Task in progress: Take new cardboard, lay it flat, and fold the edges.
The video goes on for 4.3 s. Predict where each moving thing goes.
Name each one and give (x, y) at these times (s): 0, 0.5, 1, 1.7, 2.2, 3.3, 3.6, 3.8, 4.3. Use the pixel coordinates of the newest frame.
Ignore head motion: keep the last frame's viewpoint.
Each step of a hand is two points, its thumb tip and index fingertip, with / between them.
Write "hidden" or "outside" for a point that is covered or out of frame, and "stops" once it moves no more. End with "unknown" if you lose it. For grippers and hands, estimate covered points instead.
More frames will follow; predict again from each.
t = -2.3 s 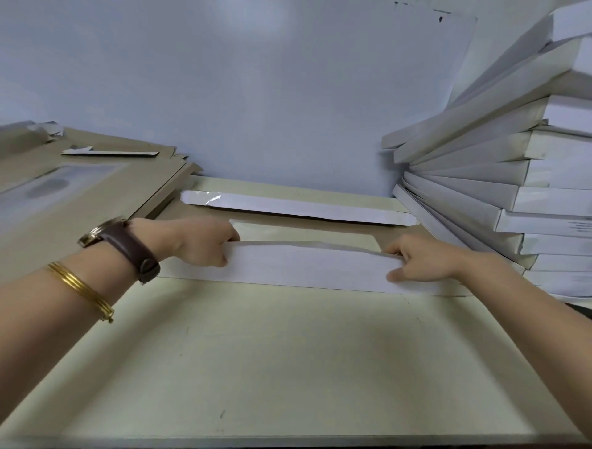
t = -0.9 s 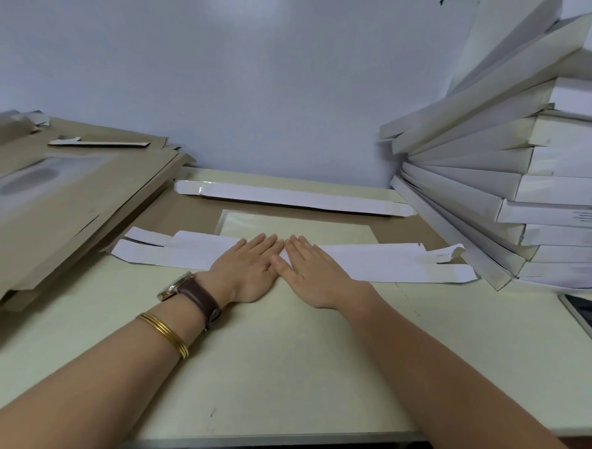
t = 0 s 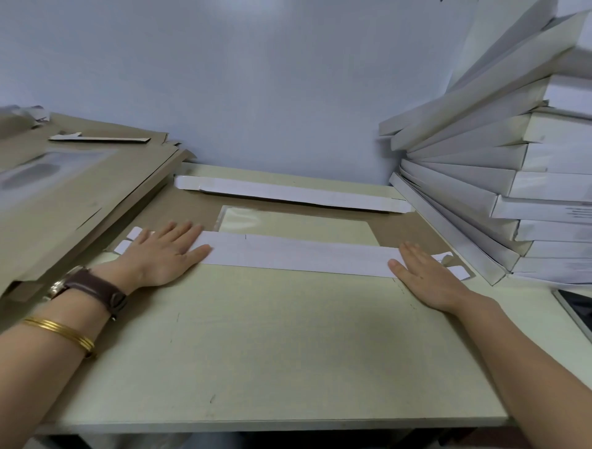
left hand: (207, 246)/(200, 223) (189, 241)/(185, 221) (188, 239)/(183, 220) (178, 238)/(178, 221) (171, 237)/(185, 215) (194, 243)/(184, 229) (217, 273)/(211, 255) (271, 292)/(272, 237) (296, 286)/(291, 248)
right hand: (390, 262)/(401, 244) (400, 255)/(408, 246) (404, 258)/(412, 266) (410, 259)/(413, 250) (420, 260)/(418, 258) (409, 252)/(423, 249) (383, 280)/(386, 266) (316, 289)/(322, 246) (298, 280)/(303, 249)

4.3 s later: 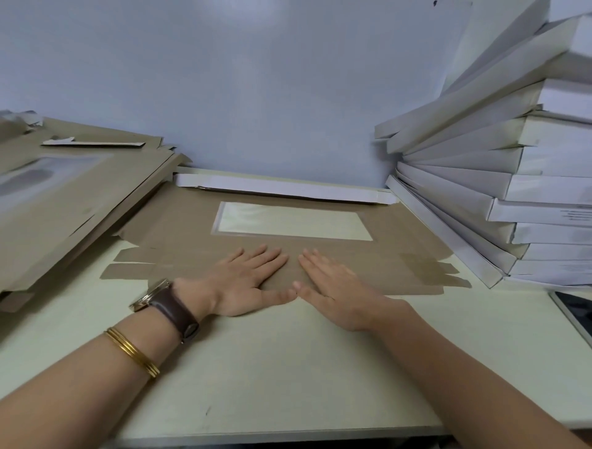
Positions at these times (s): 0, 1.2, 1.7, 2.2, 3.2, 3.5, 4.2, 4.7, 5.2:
left hand: (293, 292)/(288, 253) (217, 293)/(202, 238) (219, 286)/(216, 247) (200, 257)/(206, 257) (199, 249)/(208, 231) (249, 255)/(268, 231) (260, 264)/(264, 239) (220, 261)/(225, 236) (204, 264)/(205, 236)
right hand: (295, 285)/(300, 254) (383, 295)/(397, 254) (386, 287)/(386, 262) (388, 287)/(388, 278) (384, 254)/(383, 249) (354, 252)/(342, 233) (314, 269)/(325, 245) (369, 271)/(378, 249) (397, 270)/(391, 252)

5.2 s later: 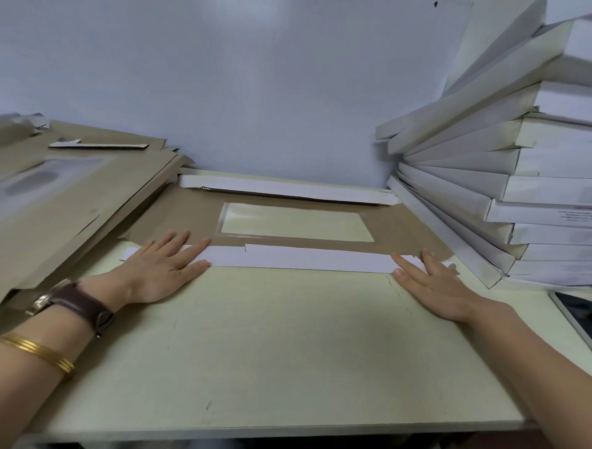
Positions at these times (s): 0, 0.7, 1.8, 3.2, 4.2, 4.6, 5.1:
windowed cardboard box blank: (294, 226) (302, 227) (300, 226) (296, 235) stops
left hand: (206, 263)/(207, 236) (203, 263)/(195, 234) (236, 260)/(235, 246) (269, 252)/(250, 261) (195, 247)/(170, 262) (216, 259)/(236, 250) (259, 251)/(261, 249)
right hand: (396, 271)/(390, 252) (411, 274)/(432, 259) (381, 267)/(387, 247) (361, 265)/(380, 278) (408, 267)/(438, 283) (385, 264)/(378, 265) (342, 256)/(342, 261)

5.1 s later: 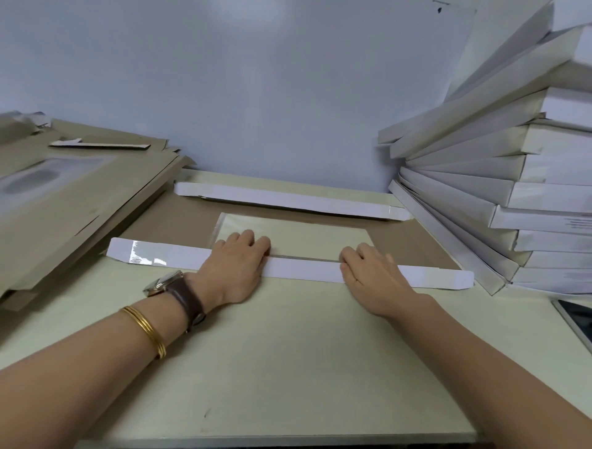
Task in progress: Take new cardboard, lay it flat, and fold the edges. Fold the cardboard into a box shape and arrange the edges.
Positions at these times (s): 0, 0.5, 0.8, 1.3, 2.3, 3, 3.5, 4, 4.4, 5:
windowed cardboard box blank: (294, 238) (295, 238) (294, 238) (297, 239) (297, 239) (303, 229) (306, 229) (302, 226) (297, 223) (296, 223)
left hand: (260, 254)/(262, 252) (295, 266)/(295, 245) (256, 262)/(258, 239) (220, 253)/(222, 233) (184, 245)/(180, 226) (318, 275)/(319, 248) (312, 268)/(300, 248) (270, 256)/(273, 235) (258, 248)/(265, 235) (247, 247)/(235, 249)
right hand: (343, 261)/(344, 266) (302, 268)/(310, 246) (359, 271)/(362, 250) (397, 272)/(394, 253) (403, 279)/(400, 257) (370, 282)/(386, 263) (308, 277)/(318, 280) (302, 269)/(314, 279) (304, 272)/(305, 253) (332, 266)/(332, 264)

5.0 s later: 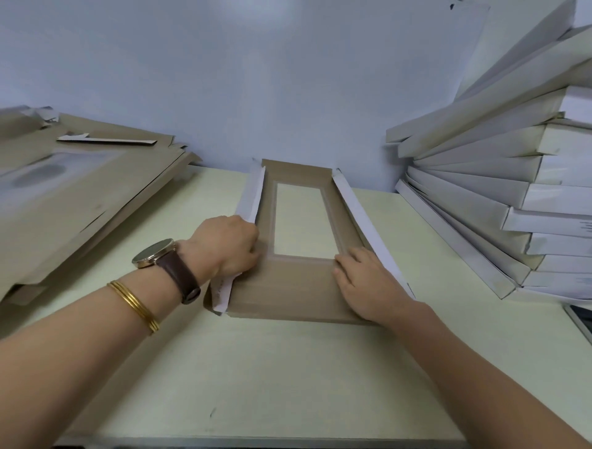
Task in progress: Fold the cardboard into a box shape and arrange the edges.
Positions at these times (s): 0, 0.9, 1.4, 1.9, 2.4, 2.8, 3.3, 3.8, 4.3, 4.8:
left hand: (253, 245)/(241, 247) (246, 277)/(250, 255) (237, 329)/(264, 264) (244, 293)/(254, 280) (248, 257)/(246, 257) (250, 260)/(237, 239) (302, 267)/(306, 262) (297, 280)/(290, 250) (273, 272)/(260, 242) (268, 269)/(250, 244)
right hand: (338, 266)/(338, 264) (376, 274)/(377, 282) (374, 330)/(360, 275) (373, 306)/(365, 283) (370, 272)/(388, 278) (364, 274)/(371, 271) (302, 266)/(303, 263) (292, 280)/(305, 256) (336, 282)/(354, 257) (340, 283)/(358, 256)

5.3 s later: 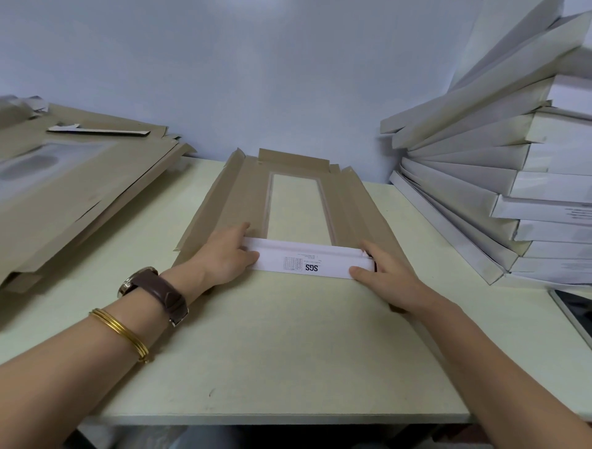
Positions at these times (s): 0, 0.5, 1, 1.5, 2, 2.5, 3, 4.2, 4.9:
left hand: (254, 249)/(249, 224) (272, 241)/(259, 209) (298, 311)/(291, 275) (310, 324)/(309, 267) (277, 318)/(281, 261) (260, 314)/(278, 273) (268, 306)/(269, 280) (288, 266)/(288, 274) (288, 298)/(279, 253)
right hand: (354, 268)/(365, 268) (366, 264)/(367, 231) (352, 309)/(337, 286) (304, 321)/(306, 266) (341, 325)/(340, 270) (353, 318)/(338, 279) (349, 305)/(342, 288) (344, 288)/(330, 287) (305, 303)/(314, 261)

